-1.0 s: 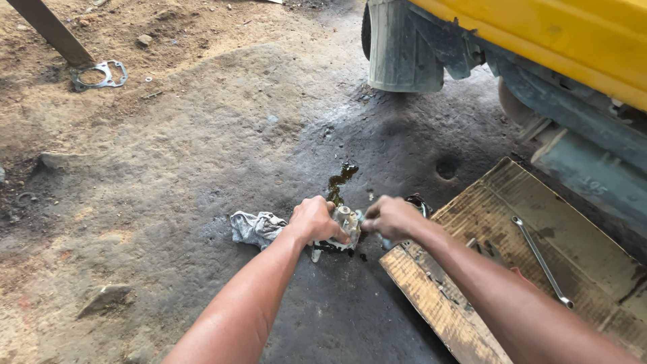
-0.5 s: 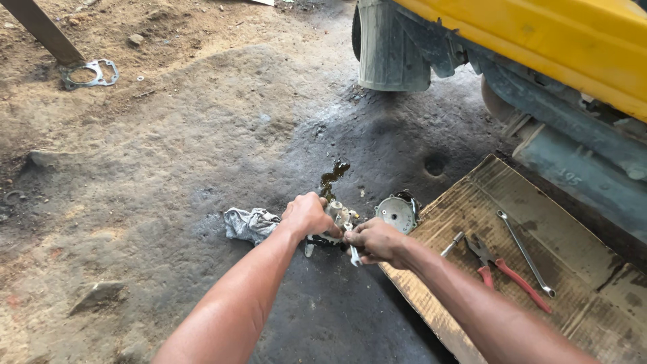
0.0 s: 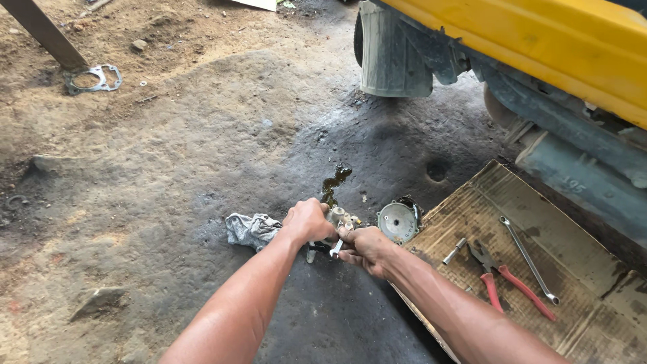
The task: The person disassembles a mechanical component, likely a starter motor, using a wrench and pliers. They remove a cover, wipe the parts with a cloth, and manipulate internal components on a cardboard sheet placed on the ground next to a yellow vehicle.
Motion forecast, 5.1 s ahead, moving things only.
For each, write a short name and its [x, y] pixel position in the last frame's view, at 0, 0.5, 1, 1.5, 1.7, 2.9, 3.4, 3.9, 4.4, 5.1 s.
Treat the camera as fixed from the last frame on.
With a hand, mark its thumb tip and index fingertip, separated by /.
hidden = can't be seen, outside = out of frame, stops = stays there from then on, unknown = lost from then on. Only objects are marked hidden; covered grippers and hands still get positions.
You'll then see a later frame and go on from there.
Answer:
small silver wrench: [338, 246] [342, 251] [352, 252] [363, 253] [352, 253] [353, 211] [360, 252] [357, 255] [354, 255] [350, 254]
right hand: [341, 228]/[334, 241] [345, 235]/[335, 244] [359, 222]/[360, 223] [353, 235]/[354, 244] [349, 239]/[344, 248] [358, 214]/[359, 213] [354, 235]/[352, 250] [348, 235]/[342, 245] [359, 212]/[364, 209] [349, 237]/[345, 249]

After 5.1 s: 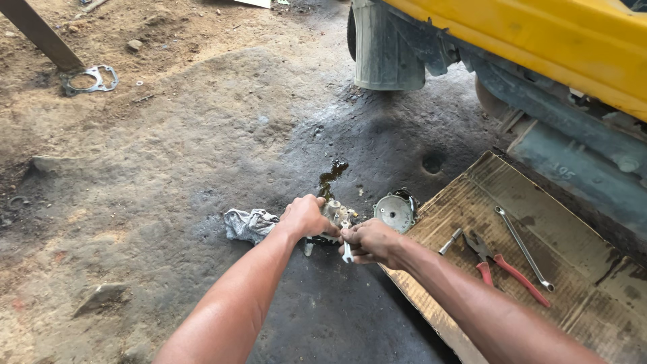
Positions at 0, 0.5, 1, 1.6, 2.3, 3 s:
small silver wrench: [347, 247] [332, 242] [353, 217] [362, 240] [359, 225] [357, 211]
right hand: [345, 230]/[341, 242] [338, 228]/[328, 240] [357, 216]/[355, 216] [357, 225]/[353, 235] [346, 229]/[343, 241] [355, 212]/[356, 215]

